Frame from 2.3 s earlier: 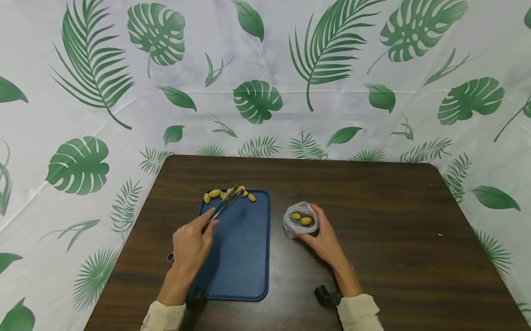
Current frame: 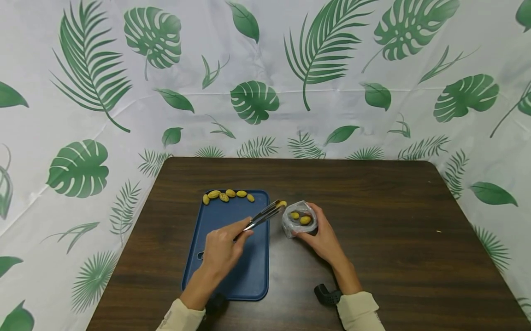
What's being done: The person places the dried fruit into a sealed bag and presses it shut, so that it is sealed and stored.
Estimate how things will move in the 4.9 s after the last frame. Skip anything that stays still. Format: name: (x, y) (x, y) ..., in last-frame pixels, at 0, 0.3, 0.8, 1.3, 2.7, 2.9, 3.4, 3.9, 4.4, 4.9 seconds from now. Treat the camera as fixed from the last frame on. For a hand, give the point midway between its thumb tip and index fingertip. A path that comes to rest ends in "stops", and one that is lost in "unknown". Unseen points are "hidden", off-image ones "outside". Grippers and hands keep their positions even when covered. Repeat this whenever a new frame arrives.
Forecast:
metal tongs: (250, 225) (253, 226) (259, 226) (261, 224) (232, 221) (227, 219) (216, 217) (206, 216) (200, 218) (194, 218)
yellow dried fruit: (282, 203) (287, 205) (290, 208) (297, 218) stops
left hand: (255, 226) (258, 226) (264, 226) (268, 225) (240, 219) (235, 217) (224, 215) (212, 213) (206, 214) (200, 213)

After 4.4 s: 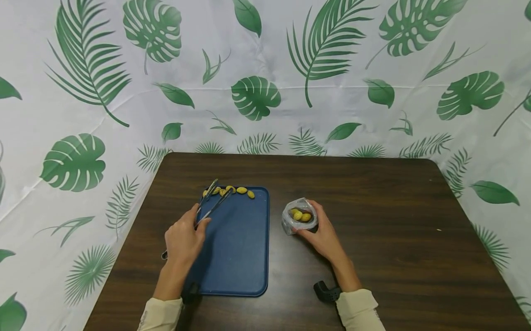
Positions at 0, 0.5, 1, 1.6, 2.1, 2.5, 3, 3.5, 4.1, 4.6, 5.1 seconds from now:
metal tongs: (200, 215) (194, 215) (190, 215) (190, 217) (189, 220) (188, 218) (190, 215) (193, 211) (201, 211) (212, 211) (221, 213)
yellow dried fruit: (205, 194) (205, 194) (205, 194) (205, 194) (208, 198) (209, 192) (213, 185) (217, 179) (227, 181) (240, 186) (249, 189)
left hand: (206, 211) (200, 210) (195, 209) (196, 212) (195, 218) (194, 214) (198, 209) (200, 206) (208, 209) (219, 210) (227, 213)

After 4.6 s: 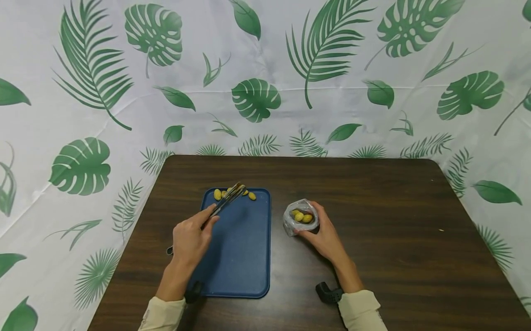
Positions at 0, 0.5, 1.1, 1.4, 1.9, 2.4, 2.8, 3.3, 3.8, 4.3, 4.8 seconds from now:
metal tongs: (213, 212) (222, 214) (233, 216) (235, 216) (241, 216) (249, 219) (255, 220) (262, 222) (266, 222) (256, 219) (245, 219)
yellow dried fruit: (241, 188) (250, 191) (262, 194) (264, 195) (270, 196) (278, 200) (286, 204) (292, 207) (297, 208) (293, 215) (293, 215)
left hand: (220, 212) (228, 214) (239, 215) (242, 215) (248, 216) (255, 218) (261, 221) (268, 223) (273, 223) (265, 219) (253, 218)

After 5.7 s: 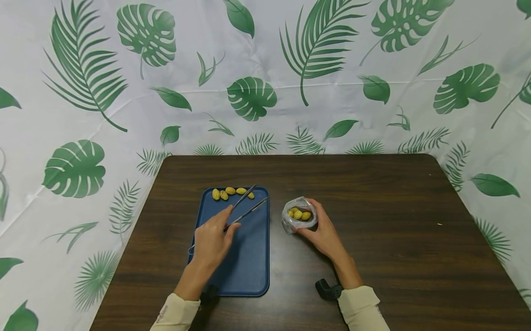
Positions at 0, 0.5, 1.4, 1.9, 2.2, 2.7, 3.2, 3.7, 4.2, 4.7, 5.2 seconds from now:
metal tongs: (231, 216) (229, 215) (232, 214) (229, 216) (225, 216) (224, 214) (222, 211) (226, 211) (234, 211) (241, 215) (248, 216)
yellow dried fruit: (251, 196) (251, 196) (251, 196) (250, 196) (249, 194) (248, 190) (249, 184) (253, 185) (263, 188) (271, 194) (277, 196)
left hand: (240, 215) (237, 214) (238, 211) (235, 214) (232, 214) (231, 210) (231, 208) (233, 210) (240, 211) (248, 214) (255, 217)

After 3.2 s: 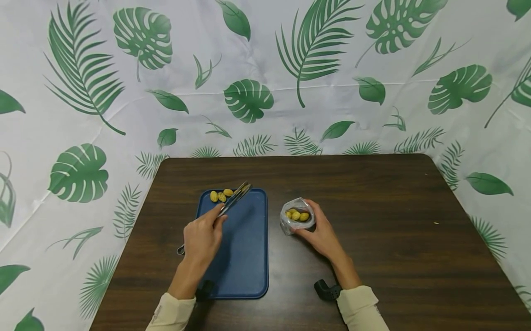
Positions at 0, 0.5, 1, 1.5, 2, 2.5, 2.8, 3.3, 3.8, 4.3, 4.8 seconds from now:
metal tongs: (221, 212) (224, 212) (232, 213) (239, 216) (246, 217) (254, 219) (259, 220) (264, 221) (258, 217) (247, 218) (237, 218)
yellow dried fruit: (246, 186) (251, 186) (260, 189) (268, 195) (275, 197) (283, 200) (289, 203) (294, 207) (292, 215) stops
left hand: (229, 210) (232, 211) (238, 212) (246, 216) (253, 218) (260, 220) (265, 221) (270, 222) (265, 218) (255, 217) (245, 217)

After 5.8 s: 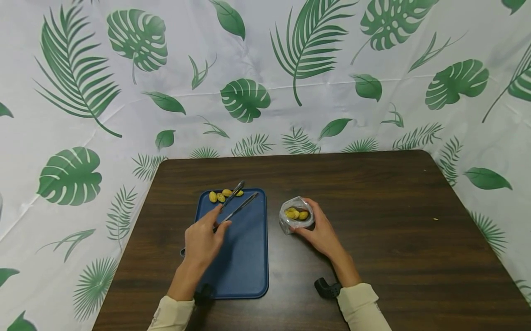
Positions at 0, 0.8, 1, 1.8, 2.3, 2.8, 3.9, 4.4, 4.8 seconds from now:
metal tongs: (222, 214) (210, 214) (207, 214) (198, 217) (196, 217) (195, 219) (195, 221) (191, 218) (191, 213)
yellow dried fruit: (212, 197) (212, 197) (212, 197) (212, 197) (212, 197) (212, 197) (212, 194) (209, 188) (209, 180)
left hand: (230, 213) (218, 212) (215, 211) (206, 212) (202, 213) (201, 215) (200, 218) (196, 214) (195, 210)

